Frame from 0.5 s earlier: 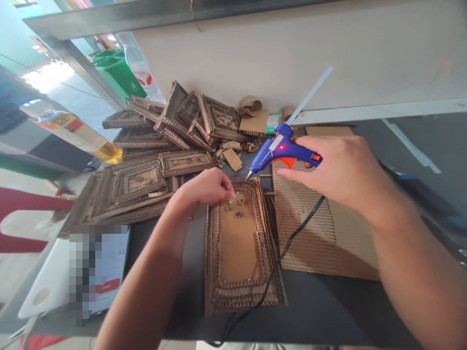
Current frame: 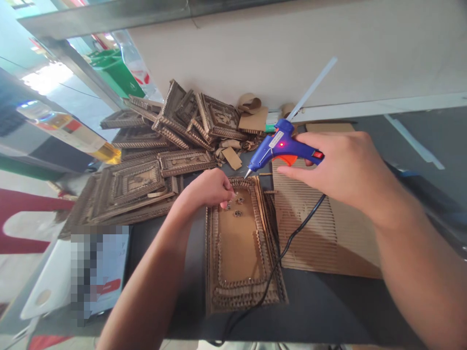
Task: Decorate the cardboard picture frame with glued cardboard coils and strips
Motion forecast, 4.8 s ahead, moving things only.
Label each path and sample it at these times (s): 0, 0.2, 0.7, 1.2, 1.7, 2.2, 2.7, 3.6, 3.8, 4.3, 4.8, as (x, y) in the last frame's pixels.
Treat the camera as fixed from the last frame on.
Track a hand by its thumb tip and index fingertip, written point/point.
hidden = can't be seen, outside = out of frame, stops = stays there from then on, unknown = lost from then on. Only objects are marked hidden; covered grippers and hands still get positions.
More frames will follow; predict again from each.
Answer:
blue hot glue gun: (281, 145) (280, 146) (280, 147) (279, 148) (280, 149) (280, 150) (280, 150) (280, 149) (281, 149) (283, 147) (344, 156)
left hand: (231, 197)/(231, 203) (228, 197)/(229, 204) (230, 198)/(229, 204) (228, 196)/(223, 203) (221, 197)/(217, 200) (222, 199)/(219, 198) (224, 199)/(220, 198) (233, 191)/(219, 197) (236, 193)/(220, 195) (233, 195)/(218, 199) (254, 184)/(252, 187)
right hand: (283, 166)/(294, 160) (283, 167)/(294, 161) (282, 168)/(289, 160) (281, 169)/(290, 163) (281, 170)/(292, 165) (281, 170)/(292, 165) (281, 170)/(293, 165) (281, 172)/(299, 166) (281, 172)/(297, 166) (282, 169)/(298, 163) (333, 179)/(349, 179)

